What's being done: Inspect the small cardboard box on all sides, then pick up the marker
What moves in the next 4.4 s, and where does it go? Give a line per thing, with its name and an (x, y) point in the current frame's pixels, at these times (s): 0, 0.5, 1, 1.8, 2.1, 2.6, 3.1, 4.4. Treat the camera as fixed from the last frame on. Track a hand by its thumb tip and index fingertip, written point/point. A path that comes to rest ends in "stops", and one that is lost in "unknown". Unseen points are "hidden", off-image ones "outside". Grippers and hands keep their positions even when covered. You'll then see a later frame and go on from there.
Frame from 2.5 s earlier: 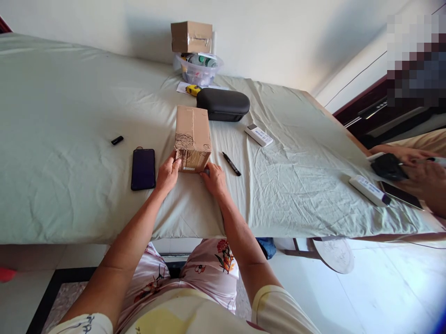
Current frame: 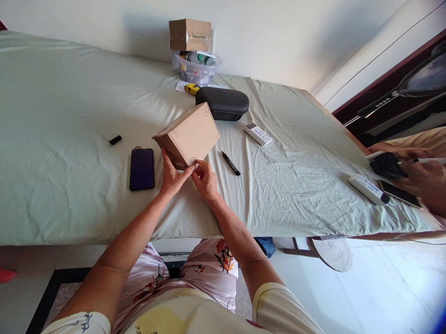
small cardboard box with scribbled corners: (187, 135) (192, 138) (195, 142) (195, 144) (194, 145) (187, 144) (189, 142) (194, 144)
right hand: (191, 171)/(194, 163) (185, 173)/(193, 164) (213, 158)/(218, 154) (225, 155)/(224, 162) (224, 156)/(222, 161) (215, 158)/(215, 152) (218, 157)/(216, 153) (198, 164)/(221, 153)

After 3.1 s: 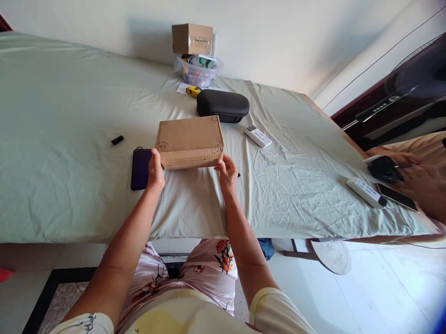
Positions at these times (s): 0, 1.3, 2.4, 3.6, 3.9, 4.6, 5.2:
left hand: (151, 149)/(165, 147) (191, 165)/(163, 146) (169, 159)/(154, 142) unknown
right hand: (218, 158)/(216, 154) (198, 165)/(221, 155) (206, 164)/(222, 148) (190, 175)/(193, 171) (189, 176)/(191, 172) (220, 157)/(222, 153) (222, 157)/(218, 156)

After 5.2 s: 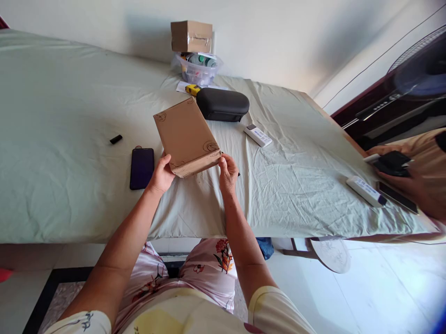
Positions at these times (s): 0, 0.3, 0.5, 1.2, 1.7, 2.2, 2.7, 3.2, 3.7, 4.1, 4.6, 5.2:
small cardboard box with scribbled corners: (187, 137) (189, 136) (192, 139) (196, 137) (186, 138) (182, 137) (183, 137) (189, 137) (189, 138) (195, 142) (193, 138) (189, 149)
left hand: (169, 153)/(178, 146) (163, 149)/(181, 146) (167, 150)/(183, 148) (172, 154)/(179, 156) (168, 151)/(177, 152) (184, 159)/(171, 142) (174, 153)/(167, 154) unknown
right hand: (221, 157)/(217, 155) (222, 158)/(214, 155) (229, 161)/(214, 158) (210, 163)/(209, 153) (194, 171)/(200, 152) (196, 169)/(199, 158) (194, 172)/(196, 160) (192, 172)/(194, 161) (186, 173)/(193, 164) (205, 161)/(211, 157) (223, 156)/(224, 155) (218, 160)/(220, 167)

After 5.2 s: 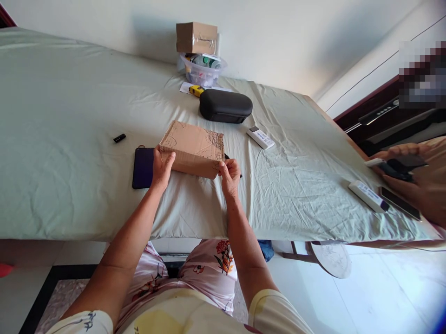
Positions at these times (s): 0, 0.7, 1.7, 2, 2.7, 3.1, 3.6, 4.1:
small cardboard box with scribbled corners: (192, 149) (190, 149) (196, 146) (199, 147) (190, 141) (193, 139) (200, 141) (202, 139)
left hand: (173, 152)/(165, 143) (182, 157)/(165, 139) (199, 170)/(192, 154) (194, 166)/(195, 158) (169, 152)/(171, 145) (166, 151)/(167, 143) (170, 153)/(172, 146) (175, 154)/(177, 145)
right hand: (221, 161)/(223, 169) (207, 169)/(207, 164) (213, 161)/(211, 157) (224, 158)/(224, 153) (210, 162)/(211, 159) (214, 162)/(213, 157) (219, 164)/(219, 155) (204, 166)/(219, 148)

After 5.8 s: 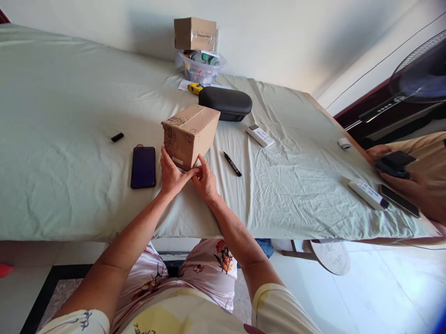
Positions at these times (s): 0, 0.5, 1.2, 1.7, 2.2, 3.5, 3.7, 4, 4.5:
small cardboard box with scribbled corners: (190, 136) (197, 138) (200, 139) (191, 138) (184, 143) (195, 148) (196, 147) (192, 147) (184, 144)
right hand: (191, 173)/(196, 154) (188, 172)/(195, 154) (226, 157)/(235, 149) (218, 160)/(218, 167) (194, 171)/(196, 178) (224, 156)/(221, 161) (225, 157)/(222, 160) (213, 161)/(214, 156) (199, 170)/(205, 152)

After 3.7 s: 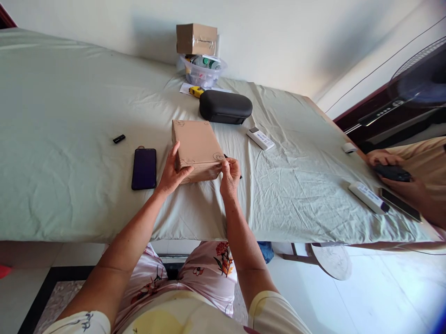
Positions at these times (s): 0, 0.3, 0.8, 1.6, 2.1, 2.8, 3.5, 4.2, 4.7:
small cardboard box with scribbled corners: (197, 149) (193, 149) (185, 146) (195, 146) (199, 148) (198, 147) (195, 146) (190, 146) (190, 146)
left hand: (189, 167)/(179, 141) (177, 158)/(171, 140) (160, 152)/(163, 138) (192, 170)/(172, 138) (192, 171)/(175, 141) (193, 170)/(174, 141) (188, 164)/(173, 141) (185, 162)/(168, 138) (185, 162)/(168, 138)
right hand: (225, 159)/(222, 162) (214, 163)/(215, 158) (200, 172)/(205, 154) (209, 164)/(214, 157) (214, 162)/(224, 148) (213, 163)/(218, 150) (215, 163)/(215, 152) (224, 173)/(218, 167) (226, 162)/(225, 153)

